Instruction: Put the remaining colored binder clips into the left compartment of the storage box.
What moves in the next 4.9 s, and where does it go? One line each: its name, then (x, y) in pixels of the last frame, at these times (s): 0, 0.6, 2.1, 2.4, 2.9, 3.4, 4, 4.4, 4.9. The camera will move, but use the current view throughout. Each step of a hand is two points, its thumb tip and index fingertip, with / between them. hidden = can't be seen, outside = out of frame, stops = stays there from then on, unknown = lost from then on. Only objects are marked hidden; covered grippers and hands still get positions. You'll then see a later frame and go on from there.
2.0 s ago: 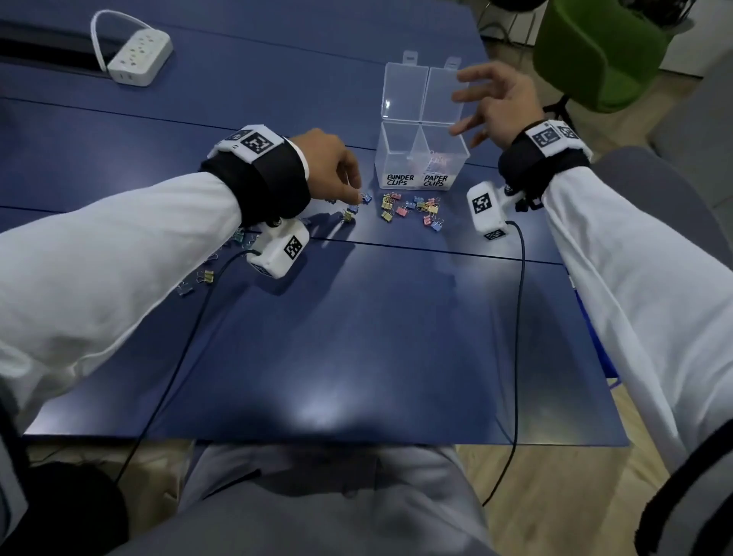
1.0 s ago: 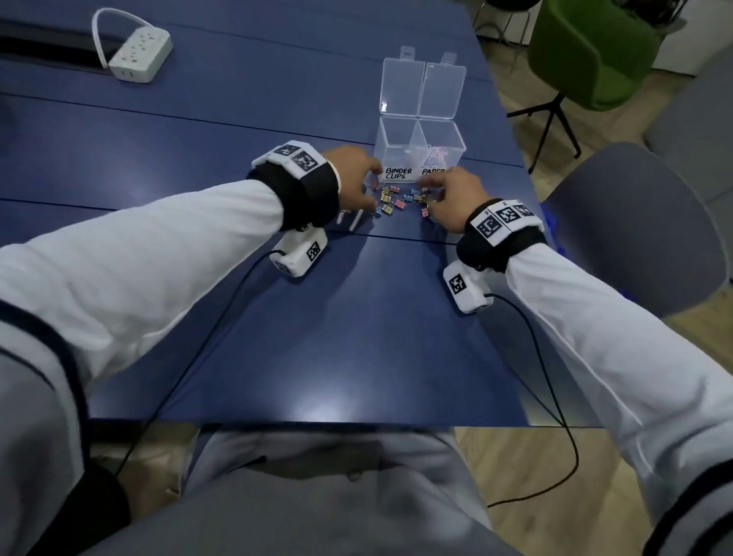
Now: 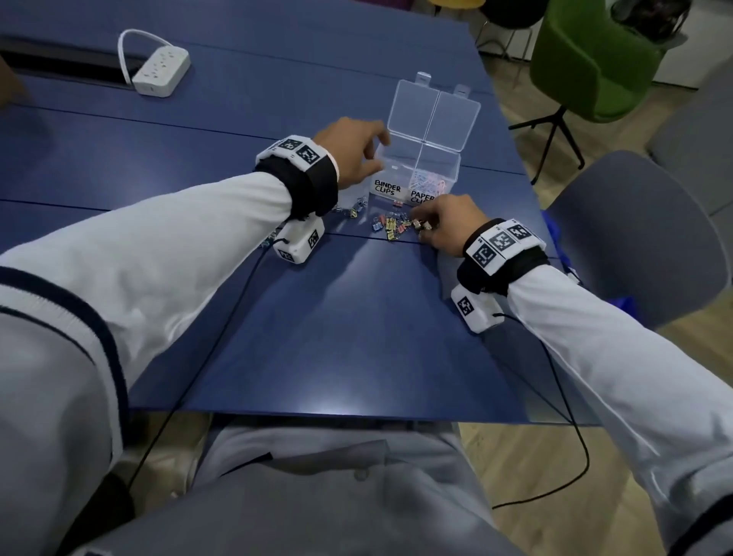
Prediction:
pink binder clip: hidden hidden (414, 175) (400, 140) hidden hidden hidden hidden hidden
left hand: (383, 161)/(383, 146) (383, 233)/(389, 225) (360, 229)/(350, 218) (359, 233)/(350, 217) (396, 126)/(383, 115) (415, 148)/(415, 138) (308, 212)/(312, 195) (319, 222)/(327, 219) (321, 212)/(331, 206)
right hand: (423, 231)/(411, 212) (420, 236)/(415, 228) (415, 181)/(418, 172) (402, 146)/(405, 134) (434, 187)/(427, 171) (449, 198)/(445, 191) (410, 229)/(402, 226) (406, 248)/(404, 236) (419, 215)/(415, 203)

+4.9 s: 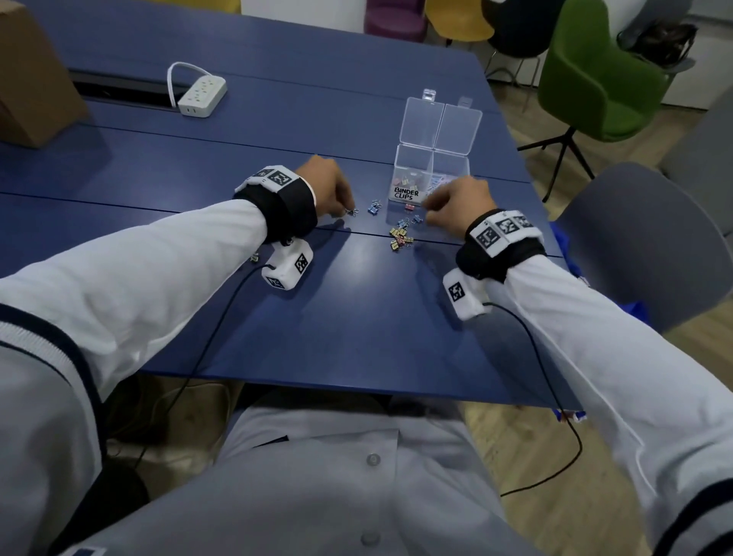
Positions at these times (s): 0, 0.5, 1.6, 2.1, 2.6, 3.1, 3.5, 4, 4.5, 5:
blue binder clip: (374, 207) (374, 207) (370, 219) (394, 175) (421, 126) hidden hidden hidden hidden hidden
blue binder clip: (418, 219) (418, 219) hidden (413, 228) (442, 157) (413, 142) hidden hidden hidden hidden
pink binder clip: hidden hidden hidden hidden hidden (300, 216) (300, 216) (300, 216) (306, 225) (342, 201)
left hand: (340, 212)/(349, 207) (397, 124)/(402, 117) (365, 223)/(379, 211) (371, 221)/(374, 220) (417, 133)/(418, 128) (335, 139)/(337, 138) (219, 243)/(214, 200) (252, 256)/(256, 236) (266, 245)/(263, 235) (254, 227)/(247, 242)
right hand: (429, 214)/(425, 203) (421, 157)/(418, 128) (414, 232)/(395, 217) (423, 227)/(410, 221) (441, 176)/(436, 159) (416, 149)/(408, 137) (394, 151)/(383, 142) (316, 220)/(299, 210) (316, 219)/(304, 220) (347, 197)/(338, 188)

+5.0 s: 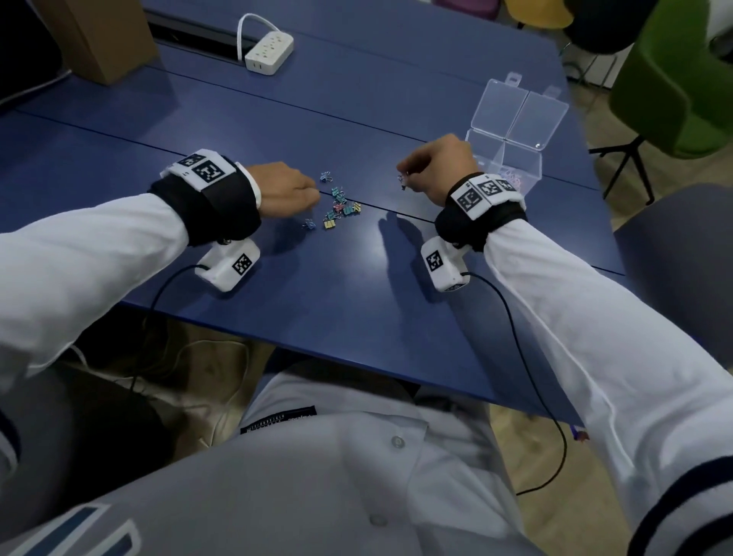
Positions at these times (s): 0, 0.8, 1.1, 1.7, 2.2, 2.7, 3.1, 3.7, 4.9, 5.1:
bunch of yellow and pink binder clips: (450, 231) (450, 231) (450, 231) (448, 223) (447, 228) (463, 188) hidden hidden hidden hidden
left hand: (313, 195)/(303, 209) (459, 128)/(444, 134) (491, 143)/(479, 141) (348, 176)/(345, 157) (345, 203)/(356, 194) (361, 199)/(368, 192) (431, 147)/(436, 139) (480, 125)/(481, 124) (332, 230)/(325, 214) (340, 233)/(333, 210)
right hand: (409, 177)/(401, 167) (493, 150)/(488, 133) (532, 160)/(512, 145) (443, 231)/(439, 220) (448, 234)/(444, 217) (463, 201)/(468, 185) (486, 140)/(488, 125) (485, 200)/(479, 179) (357, 218)/(365, 203) (350, 222)/(358, 203)

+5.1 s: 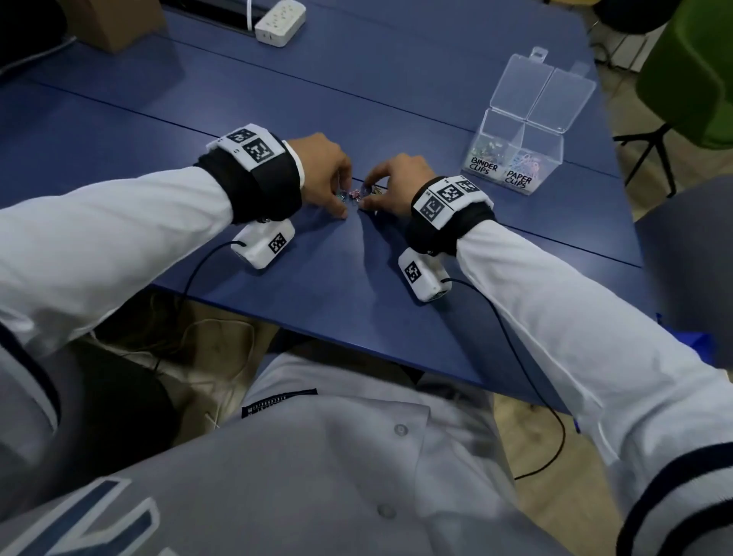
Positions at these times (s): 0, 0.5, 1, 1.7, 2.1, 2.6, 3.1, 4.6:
yellow binder clip: (468, 216) (468, 216) (468, 216) (396, 199) hidden hidden hidden hidden
left hand: (348, 214)/(343, 189) (344, 205)/(347, 192) (339, 148)/(356, 161) (363, 203)/(339, 186) (358, 213)/(342, 198) (355, 200)/(329, 197) (362, 166)/(349, 181) (518, 106)/(492, 99)
right hand: (360, 203)/(368, 184) (375, 179)/(387, 192) (415, 157)/(421, 174) (395, 191)/(409, 197) (425, 179)/(431, 181) (411, 183)/(420, 194) (451, 199)/(444, 197) (563, 98)/(588, 92)

